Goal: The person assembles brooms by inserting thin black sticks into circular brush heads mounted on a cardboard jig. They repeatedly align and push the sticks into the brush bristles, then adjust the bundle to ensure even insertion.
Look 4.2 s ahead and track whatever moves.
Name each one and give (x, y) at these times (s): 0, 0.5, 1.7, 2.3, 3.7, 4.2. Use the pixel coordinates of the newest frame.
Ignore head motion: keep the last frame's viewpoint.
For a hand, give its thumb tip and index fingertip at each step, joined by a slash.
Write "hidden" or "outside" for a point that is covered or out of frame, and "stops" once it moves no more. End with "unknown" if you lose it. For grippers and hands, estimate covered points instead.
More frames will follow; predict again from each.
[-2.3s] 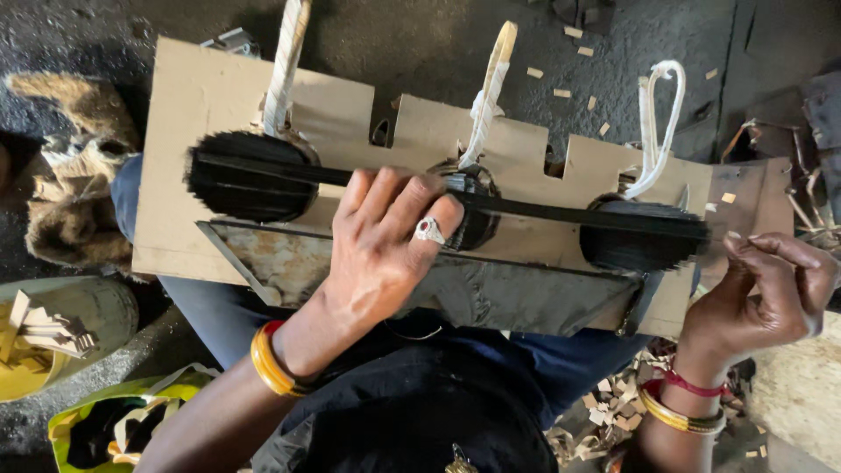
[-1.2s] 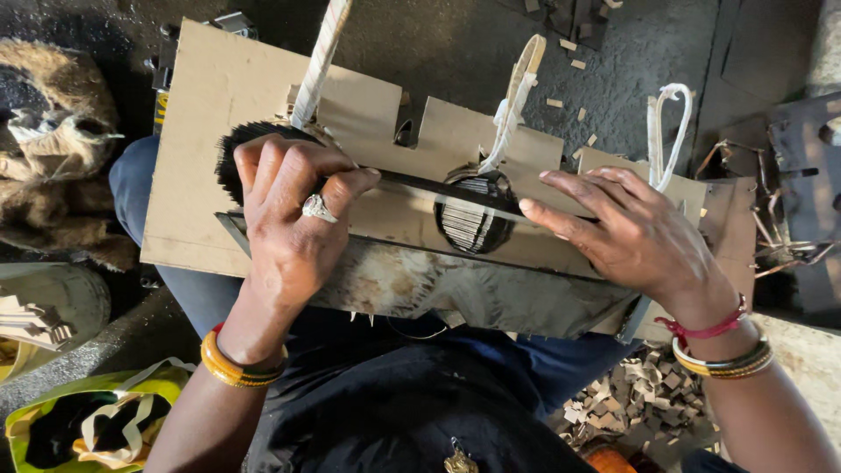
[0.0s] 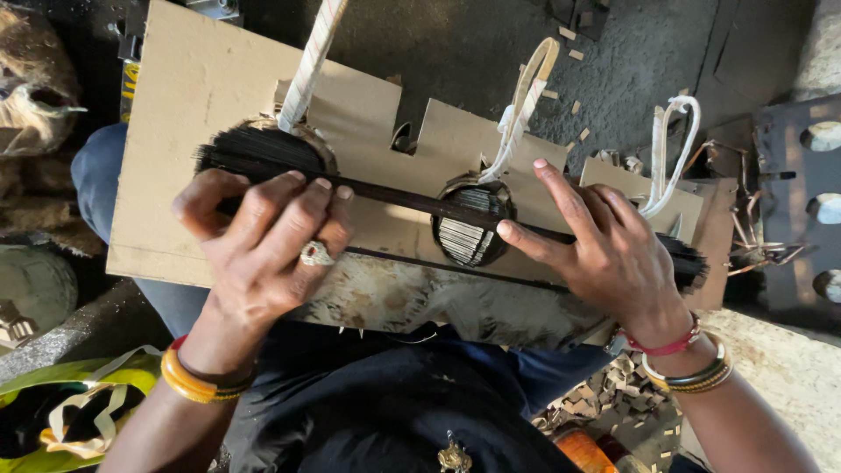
thin dark metal lamination strip: hidden (456, 312) (465, 310) (476, 309) (511, 247) (505, 260)
left hand: (342, 202)/(346, 212) (426, 329)/(435, 277) (445, 359)/(436, 274) (394, 310)/(403, 315) (172, 154)/(166, 156) (157, 147)/(170, 153)
right hand: (576, 209)/(499, 223) (516, 288)/(532, 268) (477, 341)/(505, 284) (520, 334)/(531, 319) (534, 264)/(544, 249) (529, 266)/(532, 249)

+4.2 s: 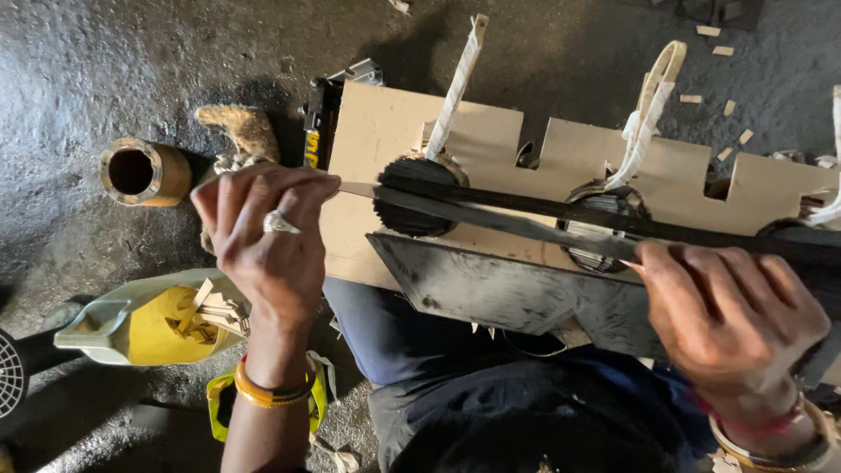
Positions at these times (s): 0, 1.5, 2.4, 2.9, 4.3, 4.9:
thin dark metal lamination strip: (615, 246) (600, 223) (586, 221) (584, 217) hidden hidden
left hand: (327, 169)/(335, 173) (359, 188)/(352, 188) (542, 221)/(558, 138) (551, 223)/(560, 130) (535, 322)/(538, 249) (534, 327)/(541, 249)
right hand: (648, 257)/(650, 239) (664, 237)/(679, 226) (664, 247)/(644, 196) (666, 243)/(644, 193) (583, 322)/(614, 272) (581, 324)/(609, 270)

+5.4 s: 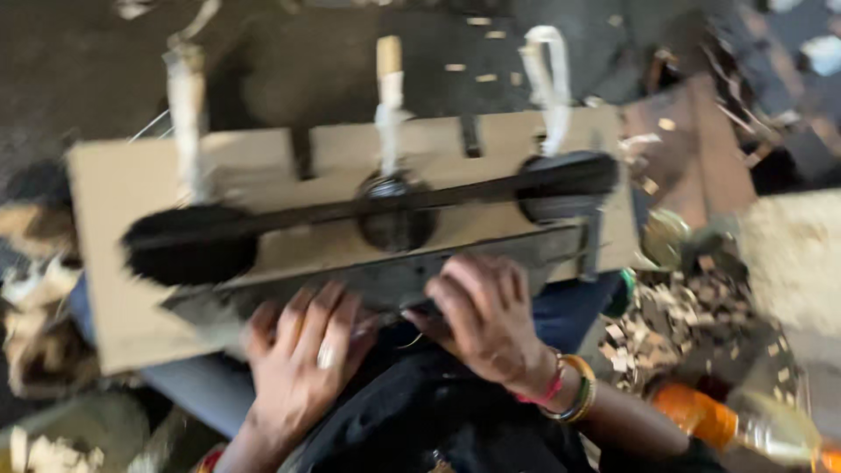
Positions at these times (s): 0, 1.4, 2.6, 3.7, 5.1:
thin dark metal lamination strip: (374, 292) (374, 223) (385, 215) (380, 214) (370, 210)
left hand: (367, 324)/(353, 291) (409, 214)/(423, 187) (357, 232)/(347, 213) (347, 231)/(344, 211) (265, 249)/(270, 227)
right hand: (415, 311)/(432, 274) (629, 171)/(617, 167) (636, 183)/(613, 176) (622, 178)/(602, 164) (470, 196)/(410, 210)

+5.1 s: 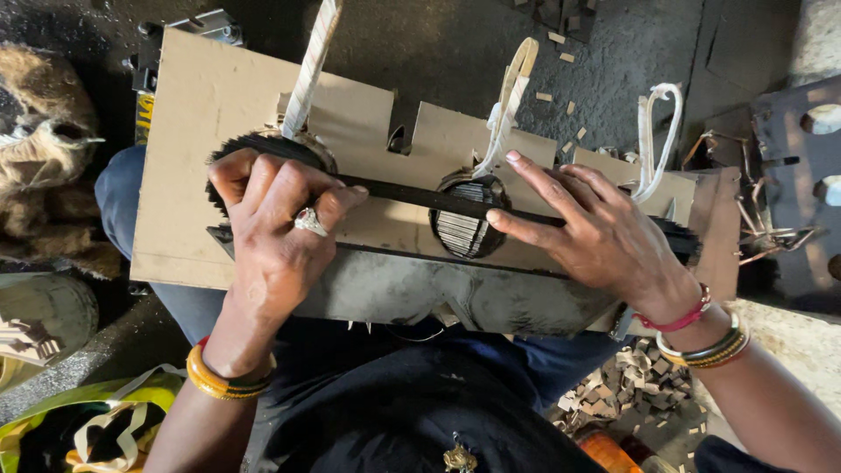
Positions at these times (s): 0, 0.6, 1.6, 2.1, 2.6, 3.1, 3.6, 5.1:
thin dark metal lamination strip: hidden hidden (455, 280) (472, 296) (486, 304) (491, 233) (491, 225) (477, 212)
left hand: (337, 210)/(357, 191) (357, 227)/(359, 215) (433, 317)/(428, 255) (442, 330)/(460, 287) (269, 265)/(242, 301) (199, 155)/(190, 151) (187, 150)/(176, 153) (308, 184)/(293, 161)
right hand: (546, 219)/(490, 216) (552, 197)/(483, 218) (482, 315)/(496, 258) (493, 331)/(522, 293) (522, 333)/(523, 306) (508, 252)/(525, 244) (502, 252)/(522, 240) (533, 217)/(549, 221)

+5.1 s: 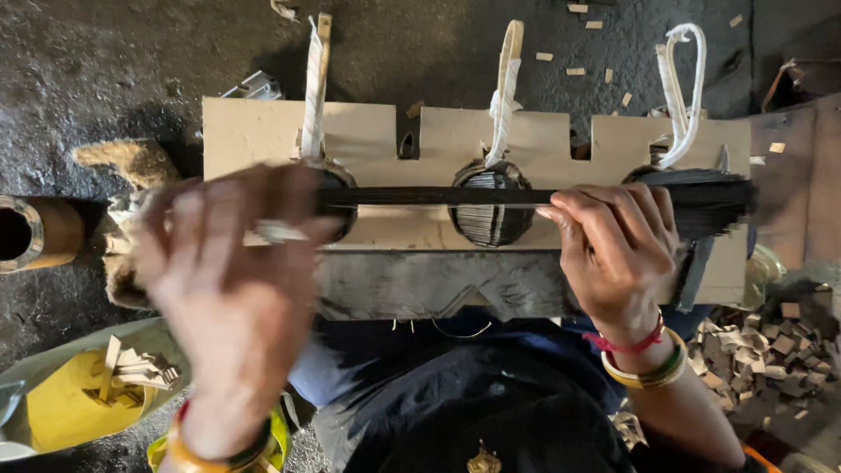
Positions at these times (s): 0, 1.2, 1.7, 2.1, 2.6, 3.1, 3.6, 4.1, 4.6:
thin dark metal lamination strip: (486, 206) (469, 208) (467, 197) (467, 208) (486, 204) (482, 208) (479, 202) (486, 197) hidden
left hand: (318, 210)/(298, 193) (437, 219)/(448, 196) (447, 221)/(459, 196) (445, 211)/(451, 184) (427, 216)/(441, 142) (446, 231)/(475, 135) (462, 217)/(483, 121) (464, 215)/(493, 126) (451, 309)/(434, 240)
right hand: (545, 201)/(561, 202) (554, 203)/(559, 197) (555, 192)/(562, 198) (544, 201)/(566, 200) (560, 210)/(543, 156) (574, 198)/(512, 186) (595, 191)/(517, 186) (564, 195)/(528, 180) (498, 305)/(510, 240)

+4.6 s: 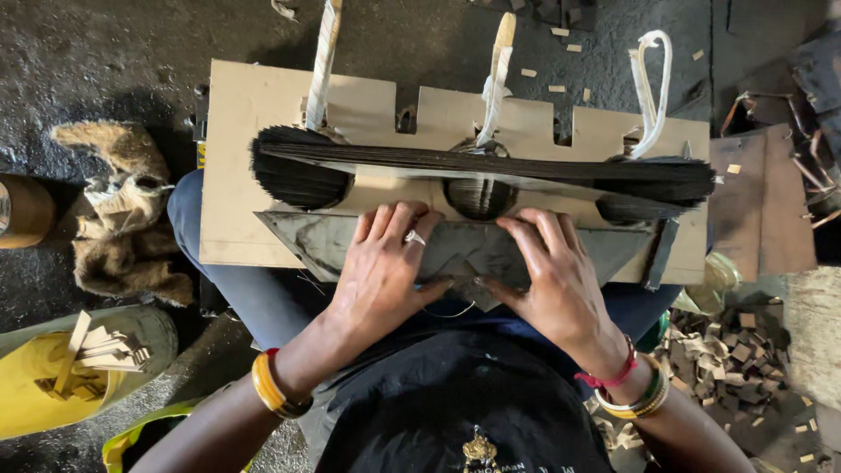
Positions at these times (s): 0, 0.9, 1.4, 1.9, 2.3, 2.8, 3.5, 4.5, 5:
thin dark metal lamination strip: (463, 250) (365, 269) (463, 216) (482, 196) (486, 179) (466, 183) (473, 168) (458, 177) (469, 182)
left hand: (442, 284)/(430, 216) (408, 270)/(439, 254) (484, 210)/(528, 182) (502, 180)/(557, 155) (500, 187)/(515, 161) (450, 195)/(460, 157) (385, 170)/(399, 153) (374, 182)/(377, 171) (362, 214)/(377, 197)
right hand: (487, 281)/(501, 217) (543, 273)/(538, 251) (730, 173)/(708, 183) (730, 182)/(719, 179) (736, 191)/(716, 178) (705, 205)/(687, 192) (593, 211)/(585, 143) (563, 156)/(494, 178) (556, 159)/(498, 174)

